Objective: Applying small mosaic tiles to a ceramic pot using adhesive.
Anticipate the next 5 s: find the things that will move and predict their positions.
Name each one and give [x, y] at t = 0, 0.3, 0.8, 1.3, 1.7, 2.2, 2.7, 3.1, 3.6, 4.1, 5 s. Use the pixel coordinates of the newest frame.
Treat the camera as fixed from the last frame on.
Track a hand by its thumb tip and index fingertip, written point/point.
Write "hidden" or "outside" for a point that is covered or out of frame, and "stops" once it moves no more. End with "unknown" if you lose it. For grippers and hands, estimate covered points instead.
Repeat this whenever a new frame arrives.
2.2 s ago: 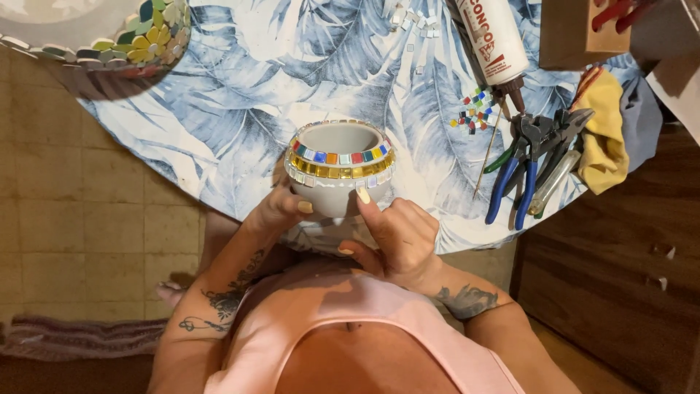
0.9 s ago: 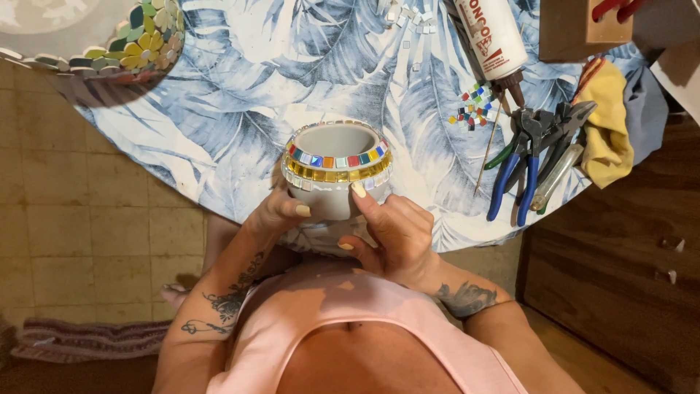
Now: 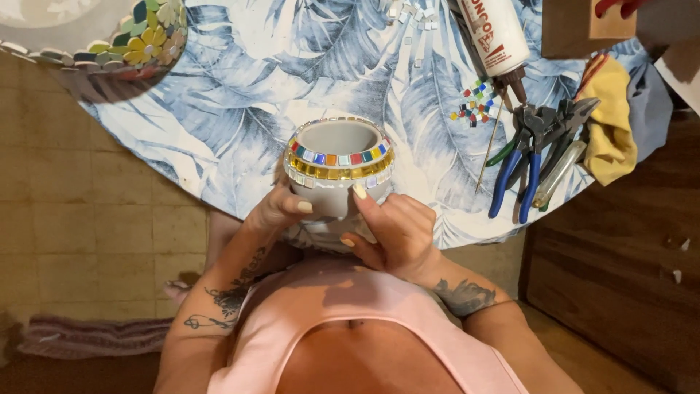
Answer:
right hand: [344, 230]/[354, 190] [344, 230]/[354, 187] [345, 229]/[357, 183] [340, 246]/[348, 217] [343, 230]/[352, 194] [343, 229]/[353, 189] [345, 230]/[358, 188] [348, 231]/[360, 186] [347, 230]/[358, 186] [349, 231]/[359, 187] [467, 97]/[461, 84]

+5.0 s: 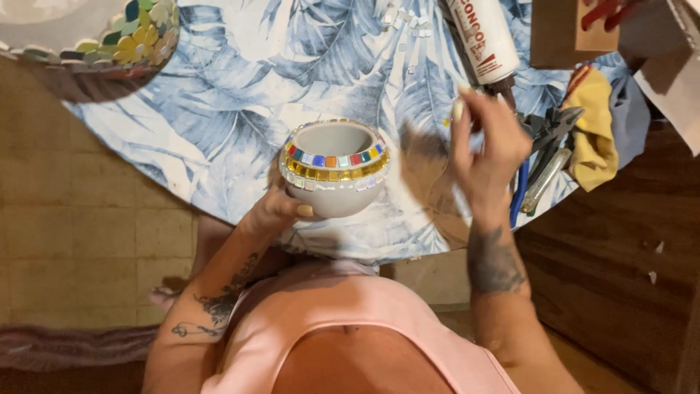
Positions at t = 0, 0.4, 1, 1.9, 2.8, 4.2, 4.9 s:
small square silver tile: hidden hidden [408, 40] [353, 186] stops
left hand: [310, 209]/[325, 152] [306, 215]/[321, 160] [305, 204]/[322, 143] [317, 205]/[331, 151] [322, 208]/[326, 140] [323, 209]/[339, 148] [319, 212]/[338, 154]
right hand: [464, 106]/[458, 94] [462, 44]/[451, 19] [413, 38]/[416, 34] [345, 186]/[359, 181] [356, 226]/[351, 190] [364, 222]/[351, 206] [357, 232]/[354, 192]

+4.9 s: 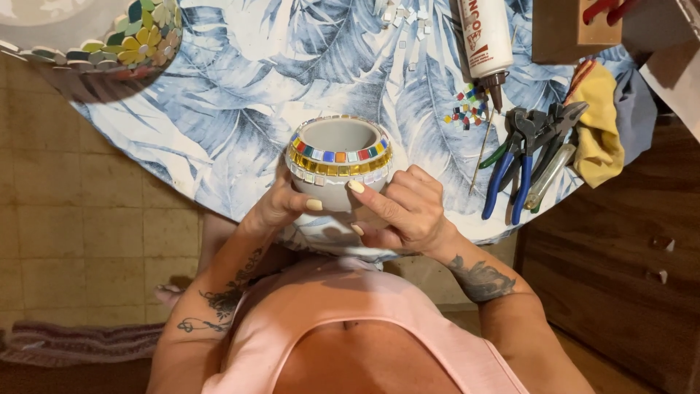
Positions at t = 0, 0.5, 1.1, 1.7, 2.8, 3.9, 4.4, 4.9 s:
small square silver tile: [369, 180] [369, 178] [353, 178] [365, 177] [365, 167] hidden hidden hidden
small square silver tile: [355, 181] [356, 179] [341, 179] [355, 179] [356, 168] hidden hidden hidden
small square silver tile: hidden hidden hidden [423, 11] [409, 164] [352, 174] stops
left hand: [319, 205]/[338, 148] [324, 204]/[340, 143] [328, 205]/[339, 135] [322, 203]/[310, 139] [323, 194]/[334, 140] [325, 200]/[337, 141] stops
right hand: [357, 225]/[354, 184] [358, 224]/[355, 184] [404, 200]/[400, 188] [435, 18]/[430, 0] [413, 165]/[428, 154] [349, 220]/[351, 189] [352, 215]/[352, 177] [355, 212]/[355, 175]

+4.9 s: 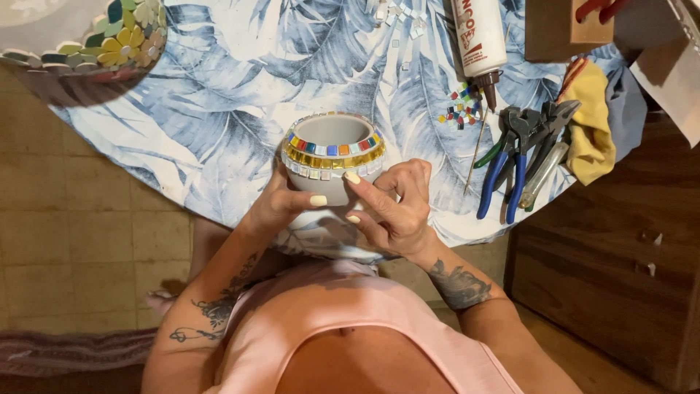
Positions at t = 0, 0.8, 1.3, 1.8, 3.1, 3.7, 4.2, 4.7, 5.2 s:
right hand: [350, 217]/[350, 179] [354, 215]/[352, 182] [350, 238]/[349, 217] [342, 220]/[349, 183] [345, 220]/[354, 178] [347, 226]/[355, 188] [356, 232]/[359, 200] [347, 224]/[353, 181] [345, 222]/[352, 180]

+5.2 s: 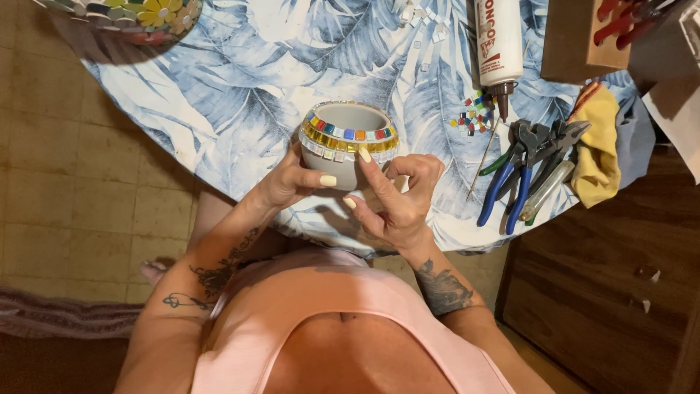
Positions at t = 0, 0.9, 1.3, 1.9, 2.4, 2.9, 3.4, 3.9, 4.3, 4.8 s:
right hand: [349, 198]/[361, 157] [349, 199]/[363, 159] [370, 212]/[381, 181] [354, 203]/[366, 163] [354, 205]/[365, 166] [366, 222]/[374, 192] [367, 210]/[376, 178] stops

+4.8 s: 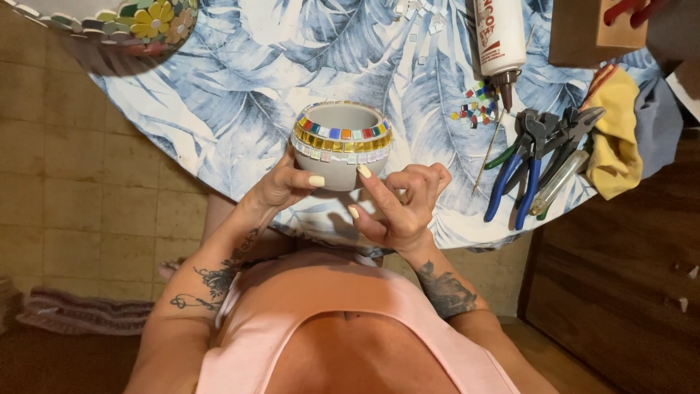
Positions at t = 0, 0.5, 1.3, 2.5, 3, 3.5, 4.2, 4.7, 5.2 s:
gray ceramic pot with mosaic rows: [341, 144] [342, 145] [339, 145] [324, 134] [328, 131] [323, 136] [311, 139] stops
small square silver tile: [362, 158] [362, 159] [363, 160] [357, 148] [353, 151] [349, 151] hidden hidden hidden
small square silver tile: hidden hidden hidden hidden [414, 17] [412, 23] [330, 155] [321, 155] [330, 155]
left hand: [322, 181]/[338, 121] [322, 183]/[338, 123] [327, 187]/[339, 119] [319, 175]/[328, 109] [318, 172]/[327, 110] [316, 174]/[322, 110] [312, 177]/[324, 116] stops
right hand: [353, 204]/[362, 175] [357, 203]/[367, 174] [363, 224]/[373, 190] [464, 48]/[455, 30] [416, 20]/[423, 12] [419, 23]/[421, 22] [324, 154]/[338, 149] [316, 155]/[330, 149] [326, 166]/[340, 153]

